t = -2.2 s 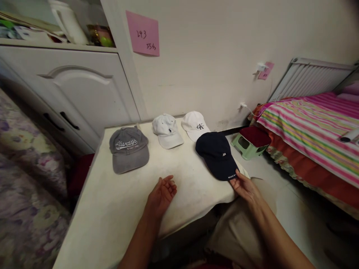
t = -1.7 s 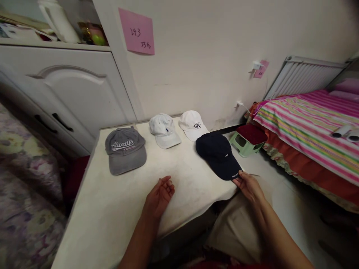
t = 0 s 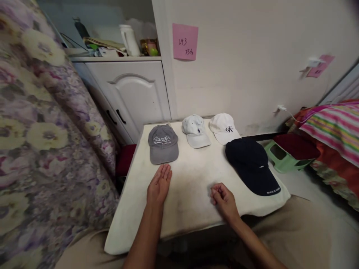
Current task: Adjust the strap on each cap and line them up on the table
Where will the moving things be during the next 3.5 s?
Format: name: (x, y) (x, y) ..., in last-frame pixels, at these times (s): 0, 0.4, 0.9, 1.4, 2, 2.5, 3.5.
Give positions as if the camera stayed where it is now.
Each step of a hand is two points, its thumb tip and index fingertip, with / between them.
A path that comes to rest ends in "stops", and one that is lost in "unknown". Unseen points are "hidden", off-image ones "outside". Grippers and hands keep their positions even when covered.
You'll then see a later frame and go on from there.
gray "Always" baseball cap: (163, 143) (163, 143) (163, 143) (163, 139) (158, 134) (161, 135) (210, 218)
left hand: (161, 171)/(163, 164) (163, 170)/(164, 164) (163, 169)/(162, 162) (157, 150)/(157, 147) (149, 143)/(147, 138) (156, 152)/(152, 141) (185, 206)/(187, 201)
right hand: (212, 188)/(213, 191) (214, 190)/(213, 192) (213, 191)/(213, 193) (214, 191)/(213, 193) (213, 191)/(212, 194) (213, 190)/(211, 193) (233, 210)/(221, 196)

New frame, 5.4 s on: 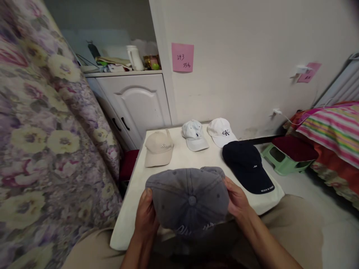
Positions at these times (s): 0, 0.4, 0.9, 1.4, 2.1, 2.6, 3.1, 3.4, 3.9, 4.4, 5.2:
gray "Always" baseball cap: (189, 200) (193, 197) (202, 220) (204, 220) (204, 222) (203, 222) (202, 221) stops
right hand: (221, 183)/(215, 176) (219, 181)/(217, 180) (218, 213)/(213, 213) (217, 206)/(217, 207) (201, 203)/(205, 201) (195, 208)/(199, 201) (206, 186)/(207, 191) (195, 200)/(197, 194) (192, 203)/(198, 200) (198, 191)/(200, 196) (196, 198)/(201, 204)

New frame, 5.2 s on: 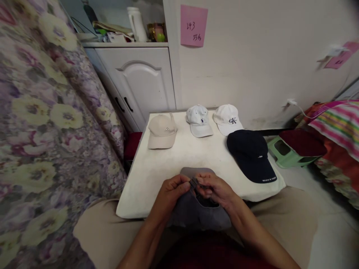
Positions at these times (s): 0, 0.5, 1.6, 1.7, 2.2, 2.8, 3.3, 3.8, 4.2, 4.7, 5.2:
left hand: (191, 184)/(191, 189) (193, 186)/(193, 192) (195, 191)/(192, 196) (195, 191)/(192, 197) (195, 191)/(192, 197) (195, 190)/(192, 198) (196, 192)/(192, 197) stops
right hand: (197, 180)/(202, 187) (198, 185)/(201, 190) (199, 189)/(199, 185) (199, 190)/(198, 186) (197, 191)/(199, 187) (198, 191)/(199, 187) (200, 188)/(199, 187) (199, 190)/(199, 188) (197, 190)/(199, 188) (199, 190)/(199, 187) (197, 192)/(199, 187)

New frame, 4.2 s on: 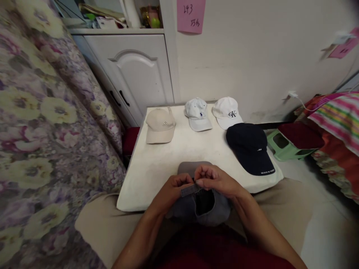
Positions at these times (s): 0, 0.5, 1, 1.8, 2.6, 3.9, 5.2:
right hand: (196, 183)/(198, 181) (198, 184)/(198, 181) (196, 185)/(198, 181) (196, 183)/(196, 178) (193, 184)/(194, 184) (196, 183)/(198, 180) (203, 186)/(204, 186)

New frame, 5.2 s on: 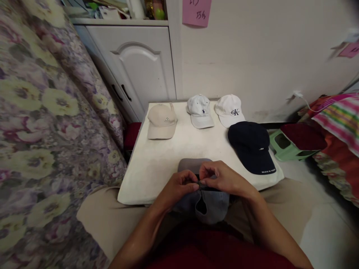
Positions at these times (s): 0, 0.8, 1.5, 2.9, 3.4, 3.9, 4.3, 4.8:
left hand: (201, 186)/(197, 184) (200, 185)/(196, 183) (199, 184)/(196, 182) (198, 183)/(196, 182) (197, 183)/(195, 183) (196, 182)/(194, 182) stops
right hand: (204, 182)/(204, 182) (202, 182)/(201, 178) (201, 182)/(200, 181) (200, 179)/(202, 180) (200, 180)/(201, 180) (198, 178)/(199, 179) (196, 180)/(199, 181) (196, 187)/(193, 177)

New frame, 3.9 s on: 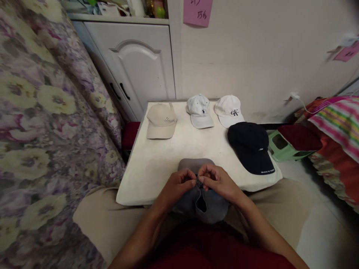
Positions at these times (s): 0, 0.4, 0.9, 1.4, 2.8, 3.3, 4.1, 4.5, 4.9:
left hand: (197, 182)/(195, 183) (198, 183)/(196, 184) (196, 181)/(194, 182) (197, 183)/(194, 185) (193, 184)/(191, 187) (190, 183)/(187, 187) (185, 182)/(185, 183) (192, 190)/(191, 193) (187, 190)/(187, 191)
right hand: (199, 178)/(200, 179) (198, 180)/(200, 182) (198, 187)/(195, 177) (197, 188)/(193, 181) (193, 187)/(190, 182) (193, 186)/(192, 180) (195, 186)/(193, 180) (195, 191)/(190, 182) (195, 191)/(195, 191)

